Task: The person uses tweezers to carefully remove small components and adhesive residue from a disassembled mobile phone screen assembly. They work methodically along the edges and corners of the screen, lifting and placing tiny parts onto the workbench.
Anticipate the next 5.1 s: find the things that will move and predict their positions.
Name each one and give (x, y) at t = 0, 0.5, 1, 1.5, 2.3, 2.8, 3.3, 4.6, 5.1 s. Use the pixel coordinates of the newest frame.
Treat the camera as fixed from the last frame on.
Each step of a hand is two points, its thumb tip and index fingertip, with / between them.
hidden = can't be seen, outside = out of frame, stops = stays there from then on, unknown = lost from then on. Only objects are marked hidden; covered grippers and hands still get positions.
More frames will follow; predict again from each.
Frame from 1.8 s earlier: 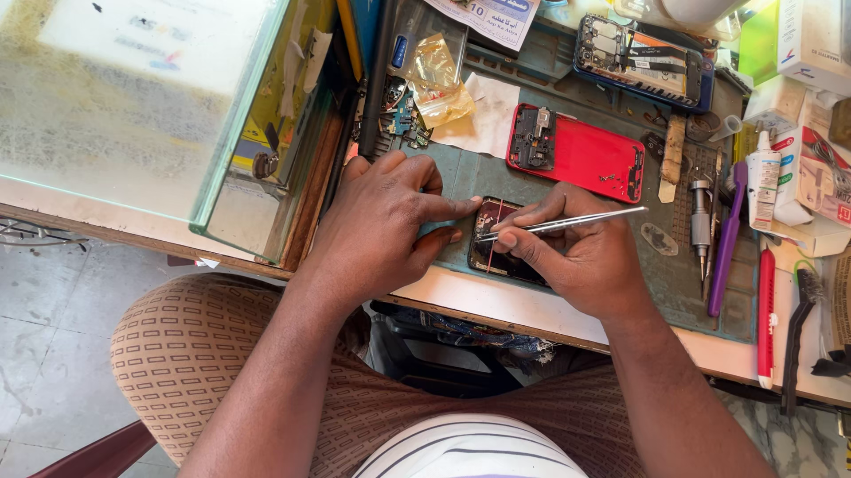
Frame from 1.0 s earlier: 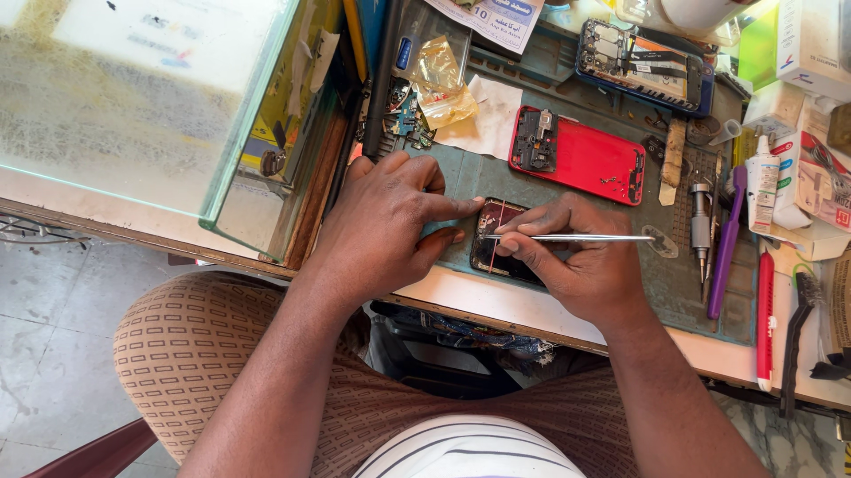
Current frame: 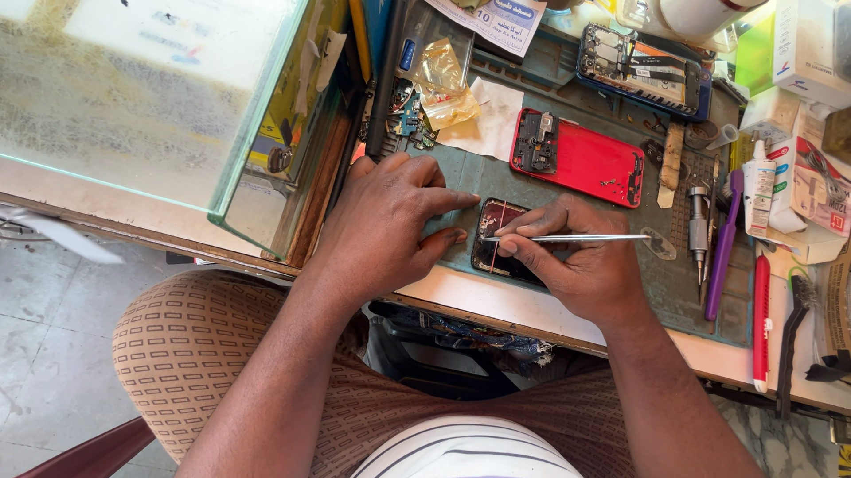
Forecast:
silver metal tweezers: (566, 238) (564, 239) (567, 236) (568, 236) (587, 229) (598, 223) (565, 241) (562, 245) (557, 267)
left hand: (459, 235)/(471, 201) (460, 237)/(472, 202) (461, 238)/(474, 203) (459, 236)/(471, 203) (492, 261)/(483, 236) (455, 209)/(433, 216) (448, 240)/(467, 222) (463, 244)/(479, 191) (462, 245)/(478, 204)
right hand: (507, 243)/(526, 240) (506, 245)/(528, 242) (508, 243)/(526, 237) (509, 242)/(529, 240) (535, 232)/(555, 226) (546, 221)/(554, 214) (506, 250)/(512, 237) (505, 267)/(512, 253) (498, 272)/(500, 260)

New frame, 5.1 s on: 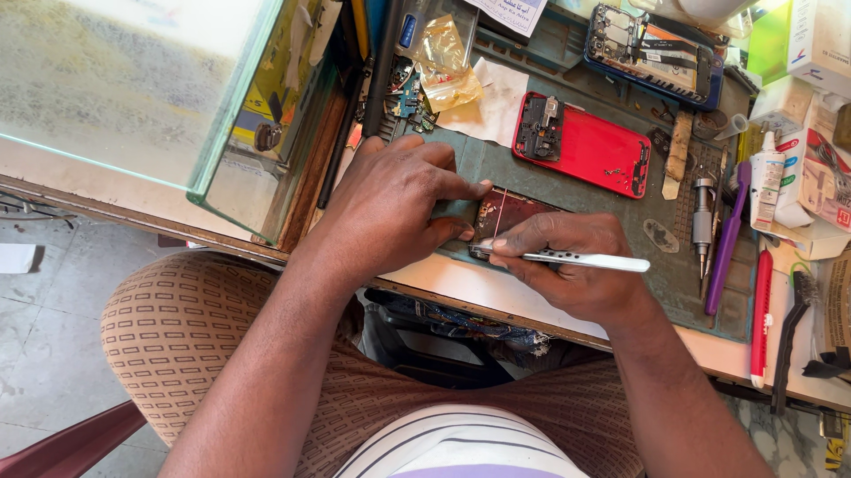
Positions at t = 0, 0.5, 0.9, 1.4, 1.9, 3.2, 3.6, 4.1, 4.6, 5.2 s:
silver metal tweezers: (562, 258) (567, 239) (563, 239) (567, 235) (576, 238) (573, 241) (570, 247) (565, 260) (554, 282) (573, 269)
right hand: (501, 261)/(505, 249) (504, 257)/(511, 245) (504, 256)/(513, 244) (505, 256)/(512, 244) (515, 259)/(524, 244) (511, 256)/(521, 251) (507, 259)/(522, 249) (500, 265)/(510, 252) (494, 260)/(511, 257) (508, 253)/(526, 251)

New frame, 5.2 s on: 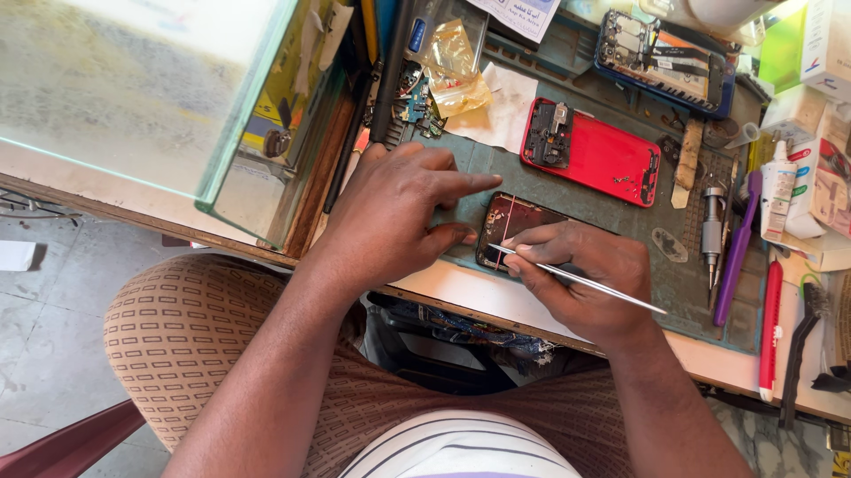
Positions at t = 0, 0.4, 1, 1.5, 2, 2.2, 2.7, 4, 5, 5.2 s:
silver metal tweezers: (577, 279) (587, 274) (599, 243) (591, 219) (570, 245) (566, 248) (563, 245) (563, 247) (579, 245) (587, 237)
left hand: (472, 236)/(494, 187) (493, 241)/(482, 228) (448, 219)/(421, 216) (448, 210)/(435, 200) (471, 221)/(447, 193) (478, 232)/(439, 192) (476, 224)/(442, 189) (472, 222)/(445, 187) stops
right hand: (511, 261)/(530, 259) (520, 258)/(542, 245) (552, 247)/(547, 224) (539, 240)/(522, 223) (520, 255)/(513, 243) (517, 263)/(510, 248) (516, 270)/(513, 261) (514, 270)/(514, 261) (522, 274)/(525, 265) (528, 264)/(537, 256)

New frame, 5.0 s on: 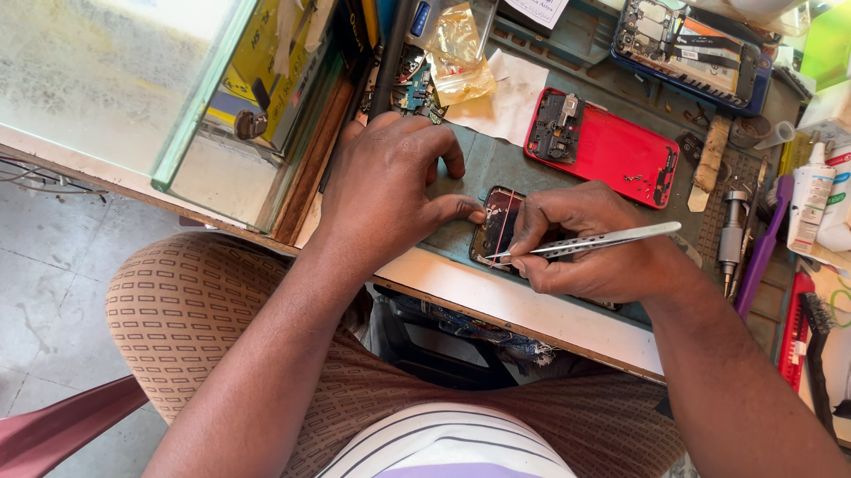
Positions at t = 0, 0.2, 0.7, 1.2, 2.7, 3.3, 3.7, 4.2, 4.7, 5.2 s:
left hand: (473, 213)/(448, 178) (474, 212)/(450, 177) (461, 242)/(490, 243) (480, 278)/(473, 237) (462, 239)/(495, 193) (463, 236)/(493, 195) (461, 236)/(491, 195) (460, 239)/(496, 184) (479, 248)/(467, 237) (453, 227)/(474, 199)
right hand: (521, 270)/(525, 261) (527, 260)/(538, 253) (534, 268)/(543, 259) (537, 271)/(544, 257) (530, 275)/(540, 262) (522, 275)/(533, 261) (519, 276)/(533, 263) (530, 267)/(541, 253) (529, 254)/(541, 234) (515, 267)/(514, 252)

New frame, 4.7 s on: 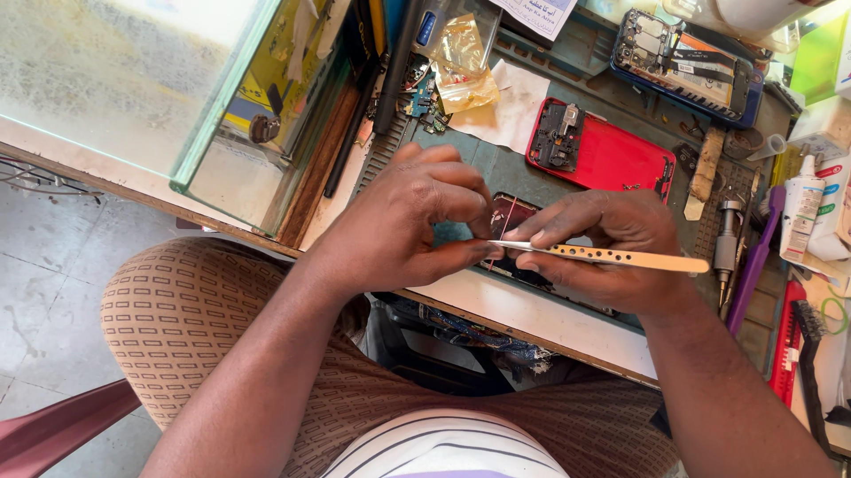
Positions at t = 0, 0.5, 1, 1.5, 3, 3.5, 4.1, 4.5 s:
silver metal tweezers: (598, 255) (582, 257) (580, 256) (577, 256) (571, 248) (582, 251) stops
left hand: (484, 256)/(472, 245) (458, 235)/(480, 207) (463, 241)/(485, 217) (465, 241)/(486, 217) (464, 227)/(454, 205) (463, 233)/(486, 214) stops
right hand: (533, 263)/(546, 243) (519, 275)/(518, 260) (517, 275)/(518, 259) (516, 272)/(518, 257) (507, 263)/(515, 248) (517, 275)/(522, 262) (503, 255)/(513, 243) (515, 276)/(515, 265)

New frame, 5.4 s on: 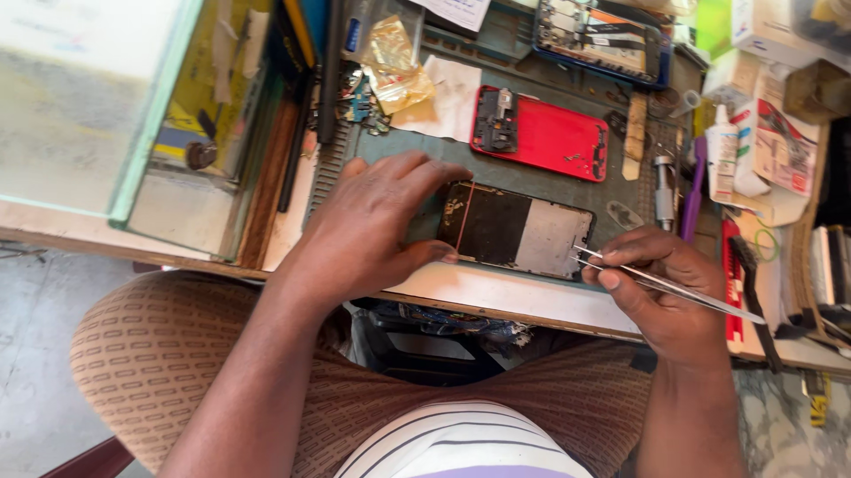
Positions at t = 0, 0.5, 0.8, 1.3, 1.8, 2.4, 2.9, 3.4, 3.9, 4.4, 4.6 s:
silver metal tweezers: (668, 287) (661, 302) (661, 300) (660, 296) (618, 295) (575, 288) (596, 289) (658, 300) (567, 280) (650, 305) (603, 297)
left hand: (449, 255)/(462, 171) (451, 251)/(471, 179) (449, 249)/(484, 173) (449, 248)/(487, 171) (450, 249)/(483, 171) (451, 252)/(476, 172) stops
right hand: (605, 277)/(613, 266) (613, 303)/(614, 288) (610, 302)/(613, 290) (611, 303)/(614, 289) (572, 296)/(573, 281) (528, 282)/(530, 268) (548, 288)/(545, 271) (605, 298)/(606, 282) (522, 281)/(518, 264) (592, 297)/(595, 281) (555, 289)/(556, 274)

